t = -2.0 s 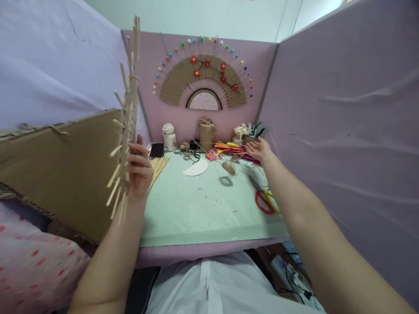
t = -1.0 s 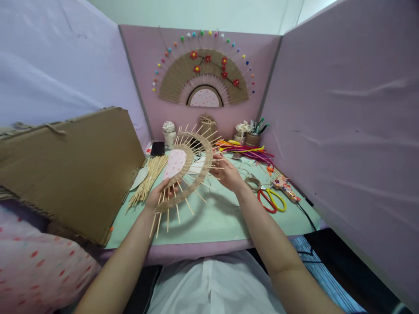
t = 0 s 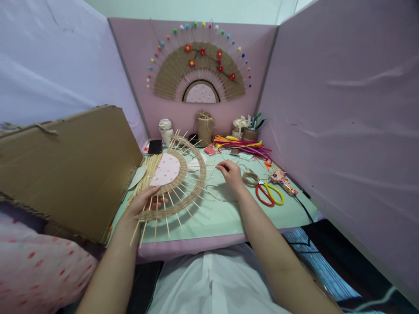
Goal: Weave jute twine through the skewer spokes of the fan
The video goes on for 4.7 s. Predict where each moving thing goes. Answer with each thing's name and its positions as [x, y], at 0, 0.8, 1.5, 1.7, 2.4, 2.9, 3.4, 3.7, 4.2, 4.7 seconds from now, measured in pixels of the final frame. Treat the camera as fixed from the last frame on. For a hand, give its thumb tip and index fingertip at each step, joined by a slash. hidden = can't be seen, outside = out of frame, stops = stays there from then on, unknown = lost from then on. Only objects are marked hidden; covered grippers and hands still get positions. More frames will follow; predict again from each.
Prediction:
woven skewer fan with pink dotted center: [177, 178] [184, 181] [178, 187] [178, 189] [186, 192] [185, 193] [185, 193] [184, 196] [187, 202] [190, 196]
jute twine with small coil: [250, 179] [250, 179] [249, 179] [251, 179] [251, 179] [251, 179] [253, 179] [228, 177] [232, 176] [251, 178]
left hand: [161, 188]/[166, 185] [167, 181]/[174, 175] [168, 181]/[170, 178] [169, 182]/[170, 181] [175, 186]/[181, 180] [177, 187]/[182, 181] [176, 188]/[182, 182] [176, 189]/[182, 185] [177, 194]/[181, 190] [179, 189]/[185, 183]
right hand: [217, 166]/[218, 169] [216, 164]/[217, 165] [215, 168]/[220, 174] [217, 168]/[223, 172] [219, 167]/[220, 170] [221, 166]/[222, 170] [222, 167]/[228, 169] [227, 168]/[232, 170] [234, 169]/[236, 170] [215, 160]/[217, 161]

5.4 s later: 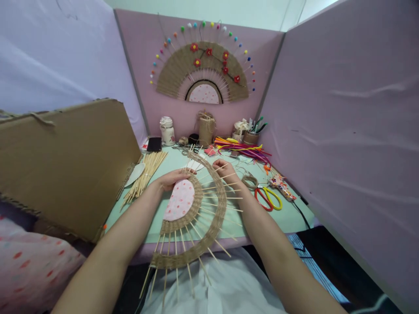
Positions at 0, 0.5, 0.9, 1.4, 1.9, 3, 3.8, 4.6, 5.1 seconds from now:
woven skewer fan with pink dotted center: [193, 208] [187, 216] [187, 217] [184, 224] [188, 222] [187, 222] [186, 224] stops
jute twine with small coil: [250, 182] [251, 183] [251, 183] [251, 183] [250, 182] [244, 184] [243, 183] [243, 181] [239, 181]
left hand: [192, 176]/[196, 173] [190, 184]/[194, 181] [190, 185]/[195, 183] [192, 191]/[198, 188] [195, 186]/[202, 183] [205, 172]/[209, 171] [204, 173]/[209, 171] [208, 176]/[209, 176] [206, 176]/[209, 165]
right hand: [212, 166]/[214, 167] [215, 166]/[216, 168] [217, 164]/[220, 166] [219, 163]/[220, 164] [208, 168]/[210, 171] [210, 161]/[211, 161] [204, 154]/[206, 155] [199, 160]/[200, 157] [202, 161]/[207, 160]

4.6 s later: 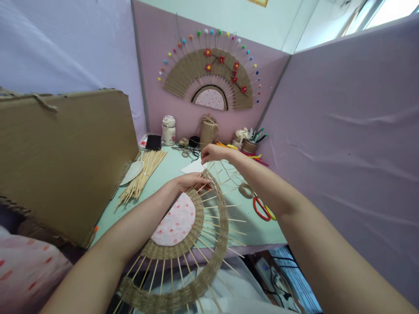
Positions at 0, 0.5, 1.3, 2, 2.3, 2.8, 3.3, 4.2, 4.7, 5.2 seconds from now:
jute twine with small coil: [245, 189] [242, 189] [243, 189] [241, 190] [241, 190] [242, 189] [241, 190] [245, 187] [217, 177] [217, 176]
left hand: [212, 181]/[213, 182] [210, 181]/[212, 170] [210, 169]/[208, 170] [207, 166]/[207, 169] [208, 168]/[208, 170] [209, 170]/[206, 170] [206, 169]/[208, 169] [202, 175]/[206, 167] [199, 173]/[201, 165] [199, 173]/[200, 165]
right hand: [202, 164]/[204, 161] [207, 166]/[211, 165] [217, 164]/[216, 165] [221, 173]/[214, 174] [220, 176]/[214, 176] [222, 165]/[217, 166] [228, 163]/[220, 168] [228, 168]/[211, 182] [232, 166]/[215, 179] [231, 167]/[214, 178]

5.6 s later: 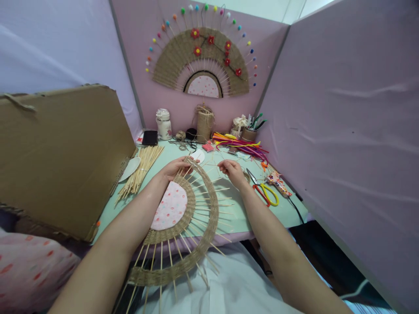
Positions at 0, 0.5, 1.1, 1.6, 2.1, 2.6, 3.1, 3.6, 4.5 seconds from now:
woven skewer fan with pink dotted center: [183, 217] [181, 214] [183, 205] [182, 207] [183, 204] [185, 200] [186, 199] [185, 198] [185, 195]
jute twine with small coil: [216, 165] [242, 178] [241, 179] [243, 179] [242, 178] [214, 168] [240, 177] [242, 175] [219, 166]
left hand: [192, 166]/[193, 159] [188, 163]/[188, 156] [184, 161]/[182, 153] [182, 163]/[182, 154] [179, 160]/[178, 151] [177, 157]/[176, 148] [175, 157]/[174, 148] [173, 157]/[172, 148] [170, 155]/[172, 150]
right hand: [224, 161]/[219, 166] [218, 162]/[207, 177] [218, 160]/[207, 170] [220, 161]/[215, 168] [222, 160]/[213, 170] [227, 156]/[211, 170] [220, 162]/[213, 170] [221, 163]/[219, 168] [228, 157]/[218, 165]

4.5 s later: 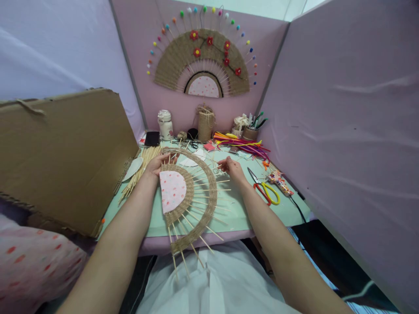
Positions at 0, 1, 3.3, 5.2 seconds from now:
woven skewer fan with pink dotted center: [186, 194] [189, 191] [183, 184] [201, 178]
jute twine with small coil: [219, 165] [218, 167] [238, 156] [239, 156]
left hand: [171, 155]/[173, 150] [175, 158]/[166, 150] [182, 130]/[182, 137] [187, 166]/[183, 155]
right hand: [228, 156]/[218, 164] [221, 160]/[213, 171] [227, 138]/[229, 137] [217, 154]/[217, 151]

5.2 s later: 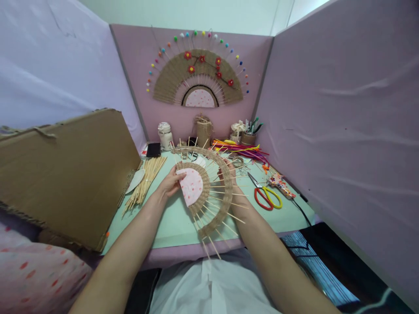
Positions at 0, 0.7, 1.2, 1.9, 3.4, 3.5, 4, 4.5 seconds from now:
woven skewer fan with pink dotted center: [202, 186] [185, 182] [181, 186] [179, 182] [178, 179] [177, 179] [181, 178] [187, 174]
left hand: [187, 175]/[184, 164] [173, 168]/[170, 164] [171, 170]/[167, 166] [166, 168]/[163, 165] [163, 166]/[158, 163] [162, 166]/[156, 163] [167, 167]/[163, 165] [178, 172]/[182, 166]
right hand: [217, 162]/[216, 158] [215, 164]/[212, 161] [217, 175]/[214, 174] [219, 165]/[213, 168] [215, 167]/[212, 171] [216, 166]/[212, 171] [221, 160]/[210, 172] [225, 157]/[216, 168]

